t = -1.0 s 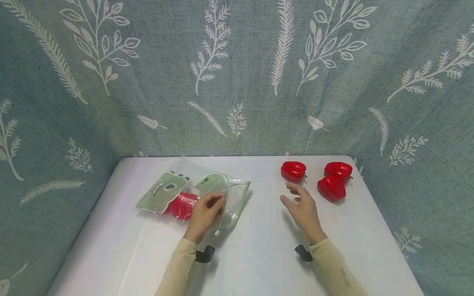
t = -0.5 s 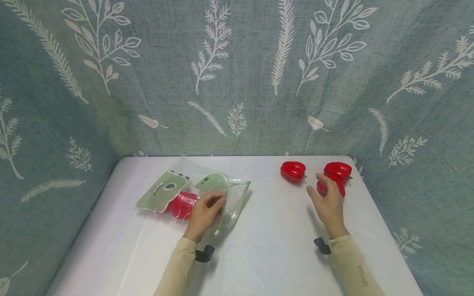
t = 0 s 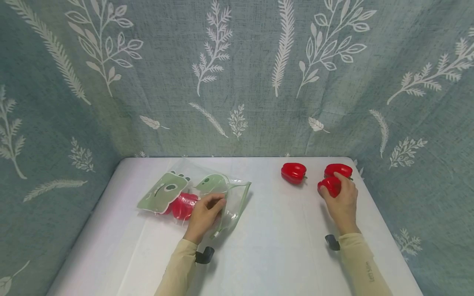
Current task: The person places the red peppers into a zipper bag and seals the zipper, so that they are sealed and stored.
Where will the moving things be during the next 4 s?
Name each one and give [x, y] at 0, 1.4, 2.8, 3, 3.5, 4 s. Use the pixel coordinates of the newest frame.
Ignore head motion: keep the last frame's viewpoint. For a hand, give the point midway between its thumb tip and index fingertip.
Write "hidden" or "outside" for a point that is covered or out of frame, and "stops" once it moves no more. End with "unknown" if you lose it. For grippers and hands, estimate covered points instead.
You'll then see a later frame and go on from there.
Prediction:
red bell pepper: [330, 187] [326, 192] [283, 198] [280, 199] [266, 204] [257, 208]
right hand: [322, 182] [319, 191] [277, 196] [274, 197] [262, 202] [252, 205]

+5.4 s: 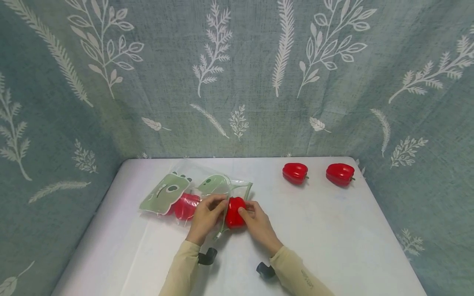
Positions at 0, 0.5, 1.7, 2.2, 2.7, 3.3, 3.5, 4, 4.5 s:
red bell pepper: [236, 212] [234, 213] [227, 212] [223, 212] [220, 212] stops
right hand: [235, 205] [236, 207] [230, 208] [227, 209] [224, 211] [226, 211] [228, 210] [241, 203] [281, 181]

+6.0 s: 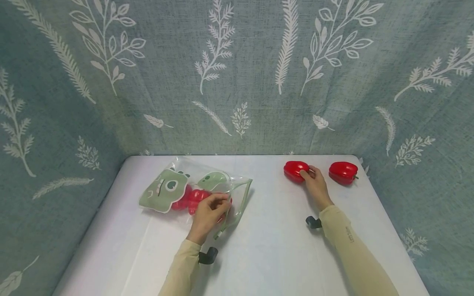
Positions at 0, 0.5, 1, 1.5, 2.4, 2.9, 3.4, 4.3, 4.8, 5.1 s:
red bell pepper: [297, 171] [294, 173] [290, 179] [276, 189] [250, 198] [249, 198] [246, 195] [239, 191] [234, 186] [231, 184]
right hand: [300, 168] [297, 172] [292, 178] [279, 189] [251, 197] [251, 195] [247, 193] [241, 192] [235, 193] [233, 194]

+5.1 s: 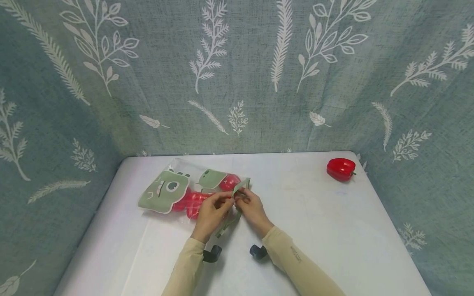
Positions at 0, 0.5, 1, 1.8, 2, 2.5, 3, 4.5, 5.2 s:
red bell pepper: [341, 169] [341, 169] [341, 169] [341, 169] [340, 169] [340, 169] [336, 171] [332, 173] [320, 181]
right hand: [231, 193] [237, 192] [264, 182] [319, 165] [330, 163] [334, 172] [333, 170] [334, 173] [321, 182]

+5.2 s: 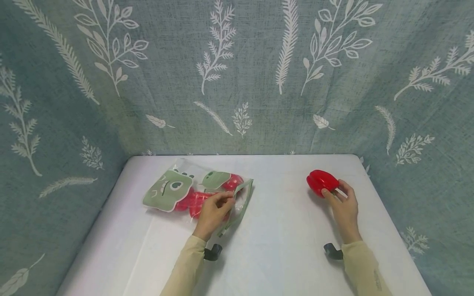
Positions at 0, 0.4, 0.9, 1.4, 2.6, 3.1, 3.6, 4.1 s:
red bell pepper: [323, 183] [307, 189] [290, 194] [273, 196] [254, 196] [252, 196] [249, 195] [247, 195]
right hand: [324, 183] [309, 188] [291, 193] [275, 197] [256, 196] [254, 195] [250, 194] [249, 194]

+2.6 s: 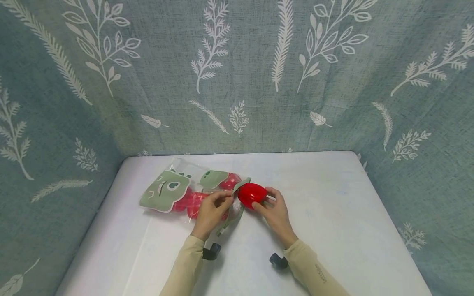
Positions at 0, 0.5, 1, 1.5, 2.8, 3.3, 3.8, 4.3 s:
red bell pepper: [252, 196] [249, 195] [247, 194] [245, 194] [241, 189] [236, 186] [233, 184] [228, 183]
right hand: [253, 195] [251, 194] [247, 193] [246, 193] [243, 189] [239, 187] [237, 189] [232, 191]

